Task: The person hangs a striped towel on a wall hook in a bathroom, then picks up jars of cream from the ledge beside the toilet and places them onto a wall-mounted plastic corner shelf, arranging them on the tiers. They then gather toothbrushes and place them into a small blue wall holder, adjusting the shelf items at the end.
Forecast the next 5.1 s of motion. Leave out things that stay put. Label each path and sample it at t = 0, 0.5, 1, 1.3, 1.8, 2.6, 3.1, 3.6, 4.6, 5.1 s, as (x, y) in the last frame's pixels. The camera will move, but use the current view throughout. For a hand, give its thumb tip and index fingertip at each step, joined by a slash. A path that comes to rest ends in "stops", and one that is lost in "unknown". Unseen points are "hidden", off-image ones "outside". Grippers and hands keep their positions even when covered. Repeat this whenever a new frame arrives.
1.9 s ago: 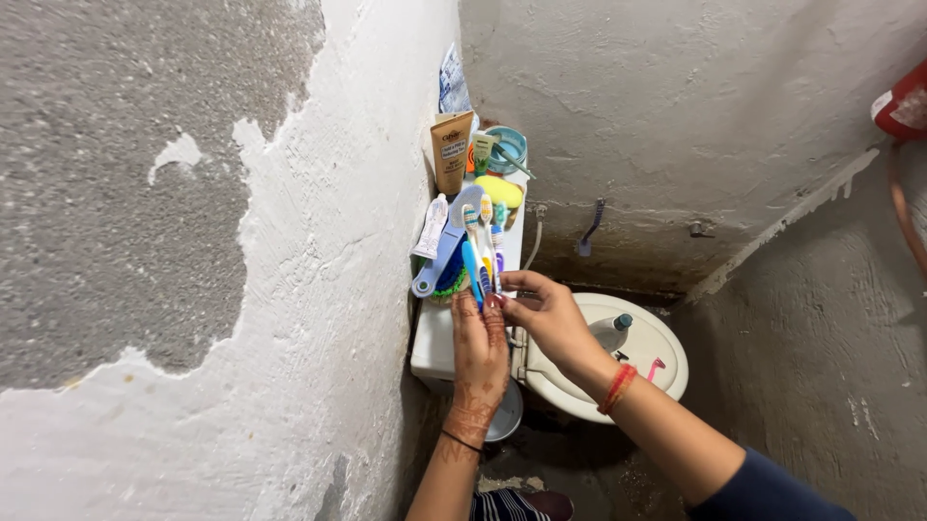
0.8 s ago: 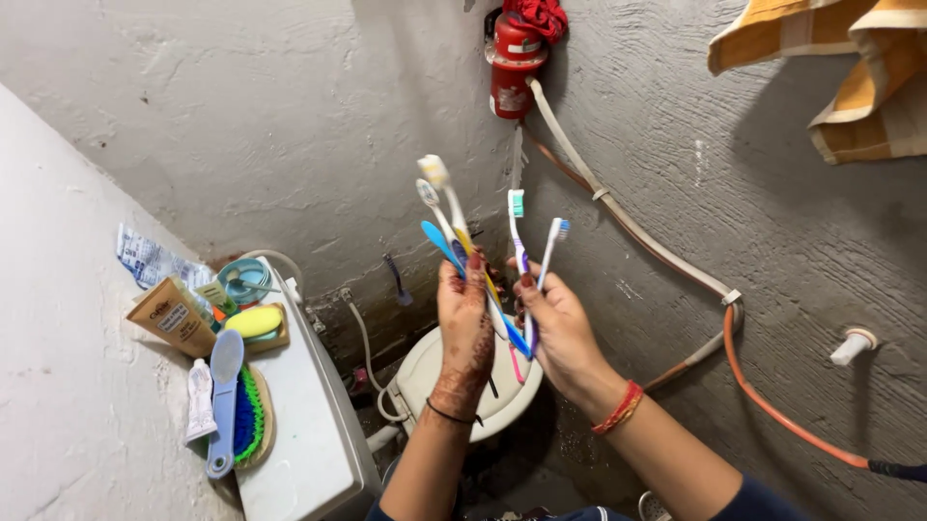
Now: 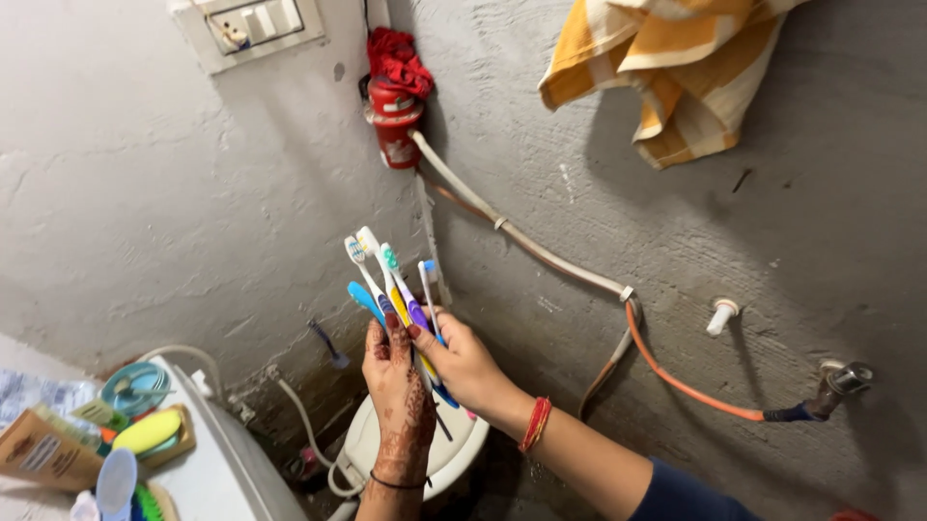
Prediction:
small blue children's toothbrush: (433, 318) (498, 310) (718, 353) (814, 423) outside outside outside outside outside hidden
purple and white toothbrush: (416, 311) (484, 302) (690, 360) (821, 428) outside outside outside outside outside outside
yellow and white toothbrush: (397, 300) (463, 294) (671, 331) (793, 391) outside outside outside outside outside outside
white and navy toothbrush: (384, 302) (449, 291) (660, 331) (781, 383) outside outside outside outside outside outside
blue toothbrush: (400, 343) (455, 324) (659, 367) (769, 432) (926, 517) outside outside outside outside outside
left hand: (391, 316)/(407, 303) (461, 309)/(470, 293) (677, 354)/(675, 330) (800, 420)/(792, 384) outside outside outside outside outside outside
right hand: (413, 328)/(401, 322) (481, 323)/(467, 309) (697, 372)/(684, 370) (835, 438)/(830, 430) outside outside outside outside outside outside

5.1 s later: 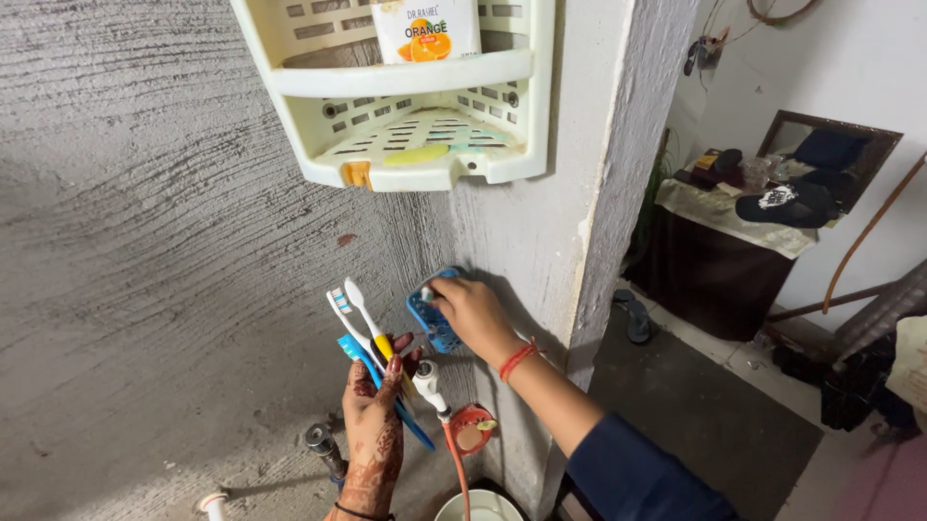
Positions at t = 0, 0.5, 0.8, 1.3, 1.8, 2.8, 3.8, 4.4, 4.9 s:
purple and white toothbrush: (435, 305) (431, 322) (430, 329) hidden hidden hidden hidden hidden hidden
yellow and white toothbrush: (382, 346) (372, 343) (372, 345) (411, 337) (450, 301) (435, 328) hidden hidden hidden
white and navy toothbrush: (369, 350) (360, 348) (360, 350) (374, 349) (331, 361) (337, 360) (432, 301) (422, 286) (428, 312)
blue toothbrush: (384, 391) (375, 389) (375, 391) (389, 399) (351, 402) (356, 403) (339, 363) (320, 322) (315, 319)
left hand: (393, 361)/(391, 340) (383, 360)/(379, 338) (383, 363)/(379, 340) (397, 369)/(396, 343) (351, 372)/(348, 346) (354, 370)/(355, 343) (311, 348)/(339, 335) (309, 324)/(309, 303) (305, 324)/(298, 308)
right hand: (432, 296)/(425, 281) (421, 321)/(417, 311) (430, 311)/(419, 295) (401, 340)/(390, 322) (448, 304)/(441, 302) (447, 326)/(439, 290) (427, 290)/(416, 274) (414, 277)/(411, 268) (419, 305)/(413, 297)

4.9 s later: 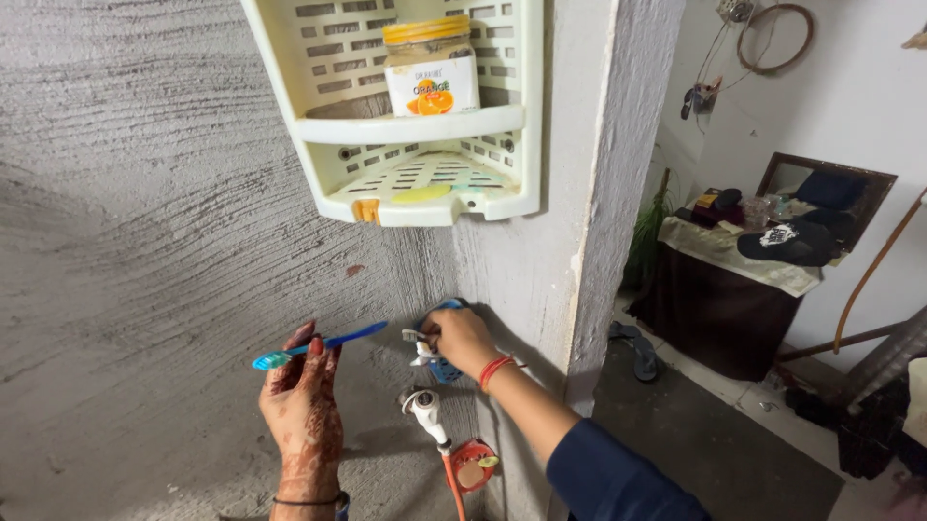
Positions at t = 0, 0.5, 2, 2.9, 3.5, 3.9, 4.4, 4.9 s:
yellow and white toothbrush: hidden hidden hidden hidden hidden hidden (441, 314) (444, 335)
blue toothbrush: (322, 344) (412, 322) (426, 337) stops
left hand: (312, 350)/(306, 334) (400, 315)/(395, 298) (388, 372)/(383, 354) (372, 378)/(305, 332) (252, 389)/(321, 328) (255, 392)/(321, 336) (339, 362)/(355, 341) (428, 336)/(415, 325)
right hand: (421, 333)/(415, 325) (445, 318)/(438, 287) (435, 320)/(433, 307) (391, 374)/(417, 295) (535, 317)/(500, 287) (430, 353)/(436, 309) (442, 332)/(432, 303) (431, 338)/(429, 320)

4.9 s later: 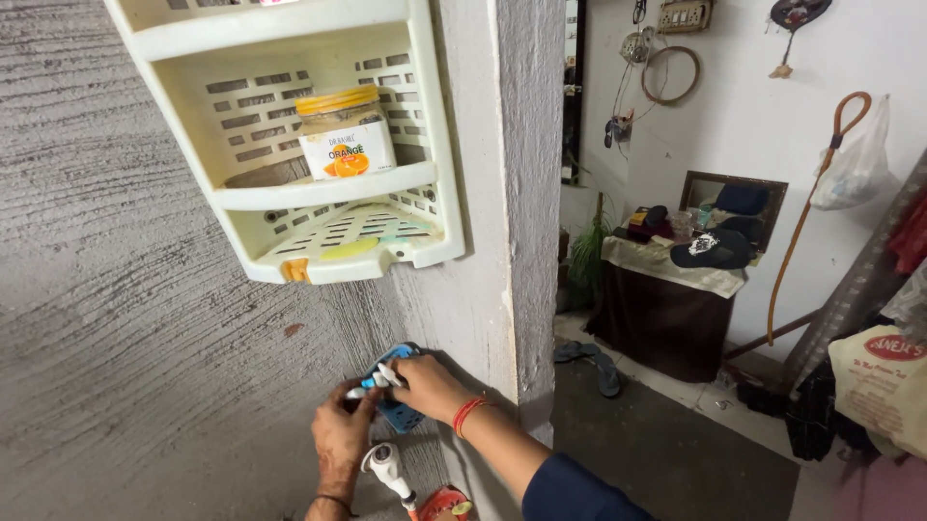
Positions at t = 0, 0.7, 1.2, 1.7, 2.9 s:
yellow and white toothbrush: (394, 379) (390, 381) (404, 362) (391, 379) hidden
left hand: (379, 382)/(365, 372) (387, 378)/(366, 367) (368, 377)/(352, 367) (369, 401)/(348, 368) (340, 257)/(275, 201)
right hand: (381, 384)/(378, 366) (384, 388)/(380, 369) (390, 365)/(395, 355) (400, 372)/(384, 356) (374, 254)/(394, 174)

